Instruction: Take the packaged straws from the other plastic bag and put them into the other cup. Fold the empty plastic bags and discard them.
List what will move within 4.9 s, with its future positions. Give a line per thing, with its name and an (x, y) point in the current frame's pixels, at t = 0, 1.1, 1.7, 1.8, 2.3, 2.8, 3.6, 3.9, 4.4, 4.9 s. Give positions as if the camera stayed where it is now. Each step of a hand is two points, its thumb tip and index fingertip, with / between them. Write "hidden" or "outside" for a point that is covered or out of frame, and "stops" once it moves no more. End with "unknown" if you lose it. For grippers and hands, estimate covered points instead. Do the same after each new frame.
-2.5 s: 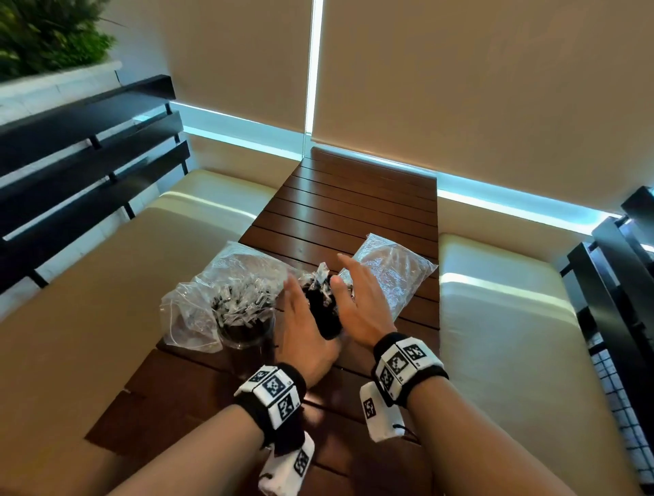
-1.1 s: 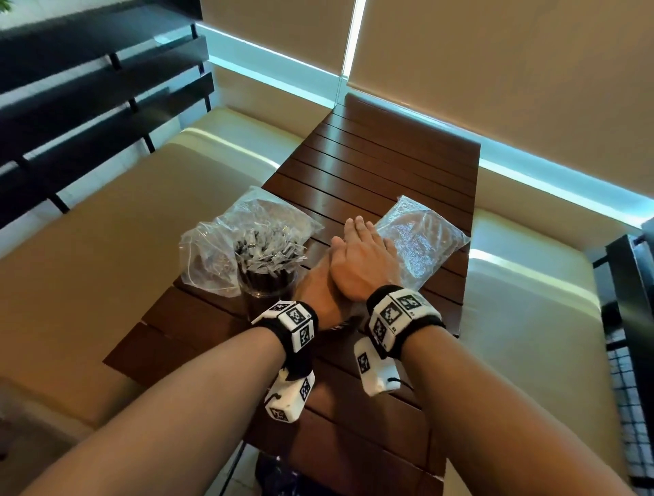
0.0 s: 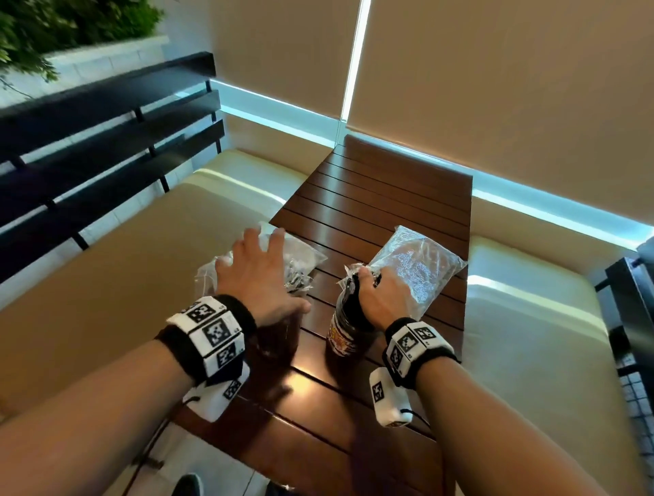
labeled cup of black wrapped straws: (350, 319) (354, 305) stops
clear zip bag with red seal: (419, 266) (420, 286) (450, 407) (428, 423) (418, 404) (405, 406) (430, 402) (409, 384) (406, 385) (396, 384)
left hand: (315, 306)/(282, 236) (350, 284)/(310, 221) (407, 447)/(409, 405) (396, 414)/(394, 401) (401, 448)/(401, 429) (381, 456)/(381, 409) outside/(394, 442) (365, 423)/(371, 407) (345, 406)/(348, 406) (348, 440)/(346, 423)
right hand: (363, 265)/(376, 277) (413, 324)/(408, 313) (407, 408)/(400, 403) (428, 404)/(419, 398) (412, 436)/(430, 421) (419, 474)/(420, 445) (406, 442)/(410, 454) (383, 485)/(394, 441) (419, 454)/(408, 429) (389, 476)/(413, 460)

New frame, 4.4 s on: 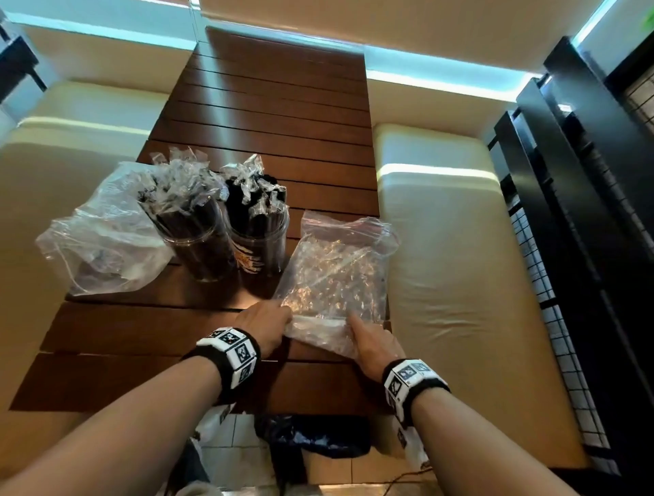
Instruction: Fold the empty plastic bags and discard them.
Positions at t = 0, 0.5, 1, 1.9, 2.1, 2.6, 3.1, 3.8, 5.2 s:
clear zip bag with red seal: (336, 283) (327, 286) (331, 284) (327, 301) (329, 299) (325, 299) (324, 299) (314, 299) (318, 324)
left hand: (280, 323)/(284, 322) (291, 351)/(286, 337) (287, 311)/(288, 300) (299, 317)/(287, 307) (291, 323)/(291, 306) (296, 300)/(292, 306) (297, 323)/(290, 315) (278, 319)/(284, 301) (322, 334)/(310, 309)
right hand: (357, 336)/(343, 320) (333, 364)/(353, 342) (360, 333)/(347, 317) (356, 341)/(351, 327) (342, 352)/(353, 340) (358, 322)/(348, 310) (352, 307)/(353, 312) (334, 308)/(343, 311) (318, 339)/(326, 327)

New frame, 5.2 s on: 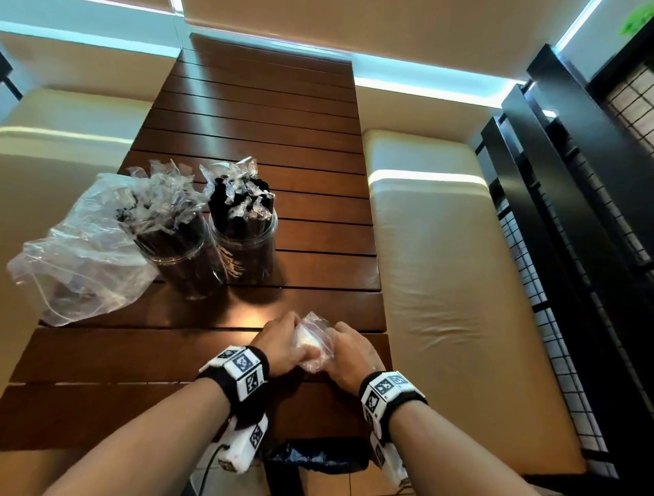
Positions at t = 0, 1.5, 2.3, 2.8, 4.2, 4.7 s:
clear zip bag with red seal: (314, 342) (159, 341) (204, 370) stops
cloudy clear zip bag: (82, 258) (110, 231) (51, 353) (111, 320) (128, 310) (144, 323)
left hand: (318, 351)/(305, 325) (27, 282)/(42, 272) outside outside (62, 424)/(82, 391) (74, 387)/(62, 386)
right hand: (314, 356)/(321, 343) (119, 348)/(124, 338) (75, 335)/(52, 286) (89, 407)/(63, 368) (176, 365)/(172, 349) (161, 393)/(148, 365)

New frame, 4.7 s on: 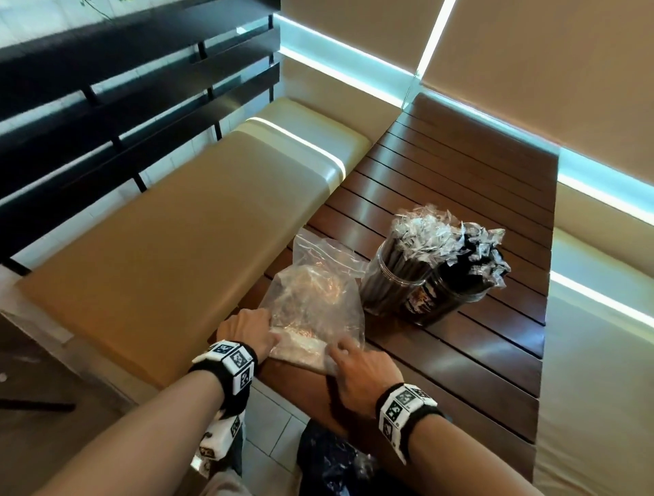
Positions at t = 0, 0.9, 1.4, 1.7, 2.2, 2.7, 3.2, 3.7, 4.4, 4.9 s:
cloudy clear zip bag: (315, 307) (315, 316) (312, 312) (308, 320) (307, 314) (302, 321) (296, 319) (307, 315) (291, 304) (302, 303)
left hand: (276, 334)/(267, 327) (280, 331)/(270, 315) (264, 364)/(273, 351) (284, 323)/(278, 322) (271, 350)/(268, 336) (265, 324)/(269, 312) (272, 307)/(265, 312) (287, 349)/(306, 319) (298, 335)/(279, 316) (301, 311)/(303, 293)
right hand: (335, 377)/(329, 348) (348, 373)/(335, 350) (346, 363)/(342, 346) (352, 355)/(345, 327) (343, 347)/(337, 333) (336, 335)/(329, 319) (329, 324)/(330, 313) (336, 330)/(344, 331) (298, 328)/(313, 326) (303, 334)/(311, 330)

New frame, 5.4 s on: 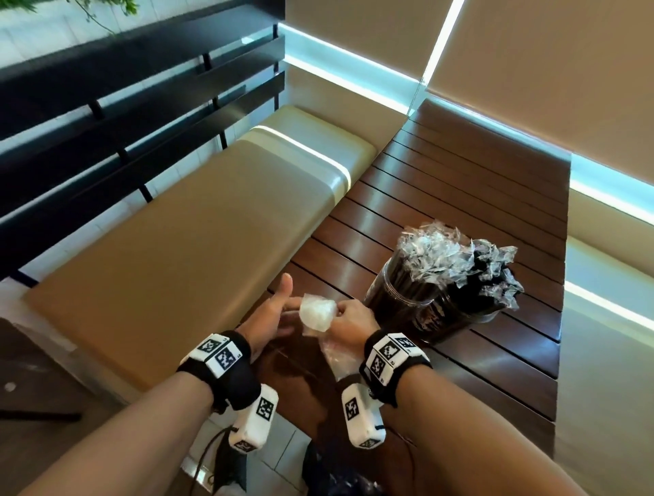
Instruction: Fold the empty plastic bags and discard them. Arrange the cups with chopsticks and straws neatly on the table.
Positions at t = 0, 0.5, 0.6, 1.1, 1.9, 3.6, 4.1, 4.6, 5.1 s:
labeled cup of black wrapped straws: (467, 295) (467, 295) (467, 295) (467, 295) (467, 295) (467, 295) (467, 295) (471, 290) (491, 276)
clear cup of wrapped chopsticks: (416, 276) (416, 276) (416, 276) (416, 276) (416, 276) (416, 276) (416, 276) (418, 272) (435, 245)
clear zip bag with red seal: (340, 358) (358, 371) (365, 373) (389, 405) outside hidden hidden hidden hidden
cloudy clear zip bag: (317, 314) (322, 323) (319, 333) (380, 374) outside hidden hidden hidden hidden
left hand: (299, 280)/(322, 305) (334, 316)/(321, 310) (332, 328)/(314, 318) (408, 423)/(384, 353) (438, 482)/(428, 454) (421, 462)/(409, 445) (413, 310)/(376, 257) (435, 304)/(403, 256) (445, 269)/(416, 234)
right hand: (314, 320)/(327, 328) (339, 316)/(338, 327) (359, 310)/(353, 326) (416, 329)/(393, 340) outside (447, 445)/(423, 413) (465, 314)/(521, 308) (449, 293)/(496, 287) (471, 277)/(520, 279)

